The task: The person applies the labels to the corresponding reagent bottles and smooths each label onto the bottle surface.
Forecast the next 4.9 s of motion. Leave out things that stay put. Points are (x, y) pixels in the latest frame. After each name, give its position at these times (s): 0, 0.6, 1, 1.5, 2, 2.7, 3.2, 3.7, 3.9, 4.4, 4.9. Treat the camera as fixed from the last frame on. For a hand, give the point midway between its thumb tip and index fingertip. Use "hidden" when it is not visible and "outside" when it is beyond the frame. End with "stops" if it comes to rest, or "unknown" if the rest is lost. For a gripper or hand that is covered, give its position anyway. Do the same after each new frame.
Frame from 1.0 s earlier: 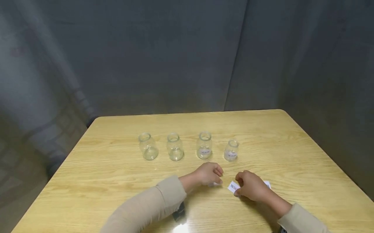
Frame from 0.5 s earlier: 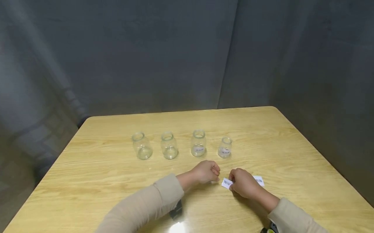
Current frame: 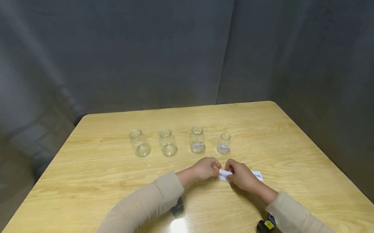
white printed label: (225, 175) (220, 157) (218, 152) (214, 153) (208, 162) (207, 166) stops
left hand: (223, 174) (216, 156) (213, 155) (209, 155) (206, 156) (204, 162) (204, 163) (203, 165) stops
right hand: (229, 176) (223, 156) (220, 154) (217, 154) (211, 159) (209, 164) (209, 164) (208, 166) (208, 166) stops

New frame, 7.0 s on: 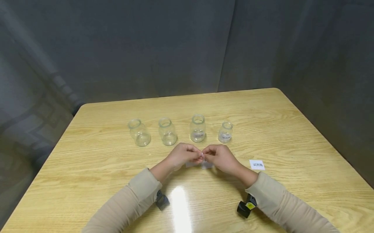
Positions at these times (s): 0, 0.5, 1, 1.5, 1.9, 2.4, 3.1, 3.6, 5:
white printed label: (203, 156) (202, 155) (198, 154) (198, 153) (200, 154) (194, 155) (184, 153) (176, 149) (170, 142)
blank white label backing paper: hidden hidden (195, 154) (192, 155) (186, 161) (181, 168) stops
left hand: (204, 157) (200, 155) (194, 154) (189, 155) (182, 160) (182, 158) (180, 154) (172, 151) (165, 144)
right hand: (204, 158) (204, 154) (202, 154) (201, 154) (201, 150) (195, 151) (184, 150) (181, 149) (175, 141)

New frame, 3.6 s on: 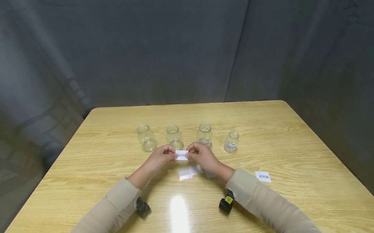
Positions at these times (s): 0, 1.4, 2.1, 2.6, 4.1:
white printed label: (182, 155) (176, 148) stops
left hand: (178, 157) (171, 149) stops
right hand: (187, 155) (182, 147) (181, 146) (180, 138) (183, 140)

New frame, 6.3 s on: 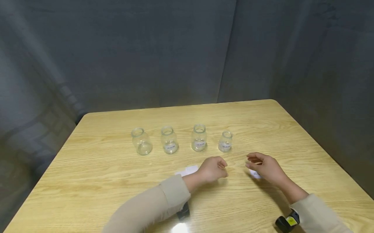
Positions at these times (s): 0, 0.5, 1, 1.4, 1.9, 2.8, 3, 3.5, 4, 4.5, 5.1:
white printed label: (256, 173) (256, 173) (256, 173) (256, 173) (253, 173) (236, 160) (232, 159) (227, 157) (227, 159) (222, 157) (218, 161)
left hand: (230, 173) (239, 178) (246, 175) (251, 175) (252, 174) (233, 159) (231, 157) (222, 157) (221, 159) (217, 157) (220, 163)
right hand: (250, 161) (260, 170) (262, 175) (261, 175) (258, 170) (239, 158) (235, 157) (230, 154) (230, 157) (229, 154) (220, 162)

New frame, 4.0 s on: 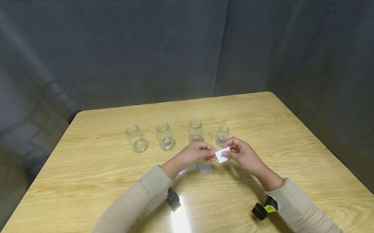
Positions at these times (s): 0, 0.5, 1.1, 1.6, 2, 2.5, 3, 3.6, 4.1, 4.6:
white printed label: (223, 155) (219, 153) (214, 157) (214, 160) (211, 162) (212, 159) (209, 157) (193, 160) (181, 161) (170, 158)
blank white label backing paper: hidden hidden hidden (212, 161) (207, 162) (204, 161) (196, 163) (188, 175) (188, 180) (188, 180)
left hand: (218, 155) (213, 153) (217, 158) (212, 159) (206, 160) (202, 160) (194, 163) (186, 167) (179, 164) (167, 161)
right hand: (226, 152) (226, 149) (217, 158) (216, 159) (214, 164) (216, 159) (213, 155) (196, 156) (183, 157) (174, 157)

